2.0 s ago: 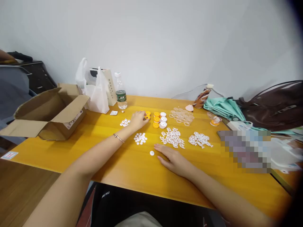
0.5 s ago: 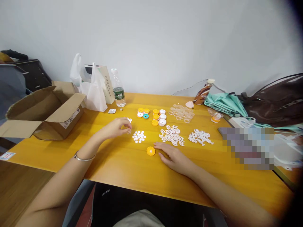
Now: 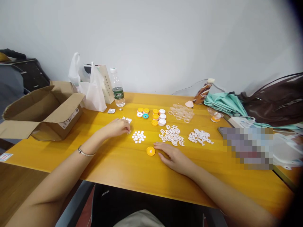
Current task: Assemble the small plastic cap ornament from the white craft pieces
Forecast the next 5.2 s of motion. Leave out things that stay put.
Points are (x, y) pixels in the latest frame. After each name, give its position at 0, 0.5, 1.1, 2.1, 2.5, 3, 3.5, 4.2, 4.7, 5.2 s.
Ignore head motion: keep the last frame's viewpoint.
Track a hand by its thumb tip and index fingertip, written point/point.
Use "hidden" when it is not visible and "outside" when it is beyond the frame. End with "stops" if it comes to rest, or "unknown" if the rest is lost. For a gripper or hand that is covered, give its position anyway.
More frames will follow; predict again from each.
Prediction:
left hand: (128, 130)/(129, 132) (128, 131)/(129, 133) (126, 132)/(127, 132) (149, 149)/(150, 149) (148, 148)/(151, 148) (149, 151)/(151, 150) (148, 151)/(151, 150) (148, 151)/(149, 151) (148, 153)/(149, 152) (148, 154)/(151, 151)
right hand: (161, 154)/(153, 148) (161, 154)/(154, 149) (160, 154)/(153, 148) (151, 154)/(149, 147) (151, 153)/(149, 146) (155, 153)/(151, 146) stops

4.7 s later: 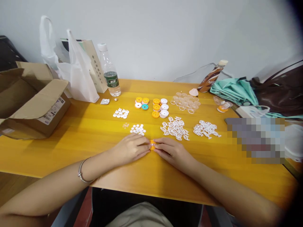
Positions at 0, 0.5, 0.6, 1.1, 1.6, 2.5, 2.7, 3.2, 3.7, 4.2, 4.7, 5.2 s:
left hand: (149, 150)/(150, 149) (148, 152)/(152, 147) (148, 152)/(152, 148) (142, 133)/(146, 131) (142, 128)/(144, 128) (148, 144)/(150, 145) (148, 144)/(149, 145) (148, 144)/(151, 143) (148, 145)/(151, 145) (149, 146)/(149, 146) (148, 147)/(148, 147) (147, 150)/(149, 149)

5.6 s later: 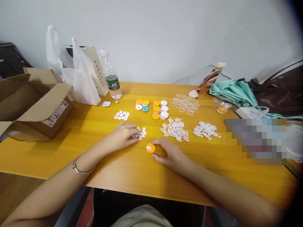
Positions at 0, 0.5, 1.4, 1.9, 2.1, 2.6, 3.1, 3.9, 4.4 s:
left hand: (139, 139)/(141, 137) (140, 134)/(143, 134) (155, 146)/(153, 143) (152, 150)/(153, 145) (151, 150)/(153, 145) (151, 150)/(153, 145) (152, 152)/(157, 142) (154, 145)/(155, 144) (156, 142)/(155, 142)
right hand: (155, 153)/(151, 146) (154, 152)/(153, 144) (161, 151)/(156, 148) (159, 152)/(153, 151) (159, 153)/(153, 150) (157, 155)/(156, 155) (160, 144)/(157, 141) (158, 146)/(158, 144) (155, 153)/(157, 142)

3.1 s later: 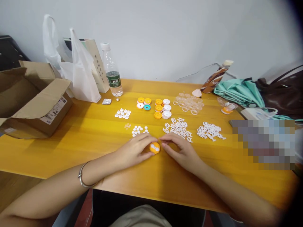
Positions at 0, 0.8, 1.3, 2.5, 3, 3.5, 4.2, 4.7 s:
orange round plastic cap: (155, 148) (156, 149) (159, 147) (170, 141) (168, 147) (166, 143) (164, 144) (163, 146)
white round plastic lid: (167, 114) (167, 114) (167, 114) (169, 114) (157, 126) (155, 136) (158, 141) (160, 145)
tiny white gear: (152, 146) (154, 147) (156, 147) (166, 140) (164, 146) (163, 142) (162, 143) hidden
tiny white gear: (157, 149) (159, 150) (162, 148) (173, 142) (172, 148) (170, 145) (167, 145) hidden
left hand: (154, 153)/(160, 143) (157, 146)/(157, 145) (159, 144)/(158, 143) (168, 116)/(168, 116) (152, 127)/(151, 127) (152, 142)/(159, 129) (156, 146)/(160, 136) (159, 152)/(163, 140)
right hand: (163, 146)/(159, 142) (162, 148)/(161, 145) (158, 154)/(160, 143) (168, 148)/(170, 135) (166, 154)/(167, 139) (166, 151)/(165, 138) (163, 151)/(162, 138) (160, 153)/(158, 140)

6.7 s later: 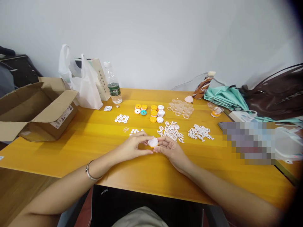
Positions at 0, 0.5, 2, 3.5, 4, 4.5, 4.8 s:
white round plastic lid: (153, 142) (151, 147) (150, 152) stops
white perforated plastic frame piece: hidden hidden (178, 122) (149, 131) stops
small white plastic connector piece: hidden hidden hidden (163, 122) (158, 132) (159, 133) (157, 130)
left hand: (152, 152)/(156, 139) (152, 154)/(154, 146) (150, 145)/(152, 137) (145, 134)/(144, 133) stops
right hand: (155, 148)/(157, 141) (154, 150)/(154, 146) (179, 121)/(180, 119) (163, 120)/(168, 121) (158, 131)/(160, 130) (158, 135)/(158, 132) (158, 133)/(160, 130)

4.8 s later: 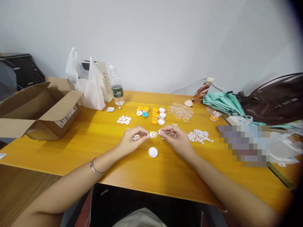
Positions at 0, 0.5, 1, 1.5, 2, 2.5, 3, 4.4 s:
white perforated plastic frame piece: (153, 134) (154, 140) (154, 141) (155, 143) (156, 142) (155, 140) (152, 132) (153, 133)
small white plastic connector piece: (160, 132) (156, 139) (155, 141) (156, 143) hidden hidden hidden hidden
left hand: (149, 137)/(148, 136) (151, 142)/(149, 143) (150, 144)/(148, 146) (149, 145)/(151, 146) (152, 141)/(150, 141) (153, 146)/(153, 145) (150, 137)/(147, 136) (152, 139)/(149, 137)
right hand: (160, 134)/(162, 132) (158, 143)/(157, 139) (157, 145)/(156, 143) (156, 147)/(158, 147) (157, 146)/(153, 143) (157, 140)/(153, 138) (165, 137)/(164, 135) (164, 131)/(163, 127)

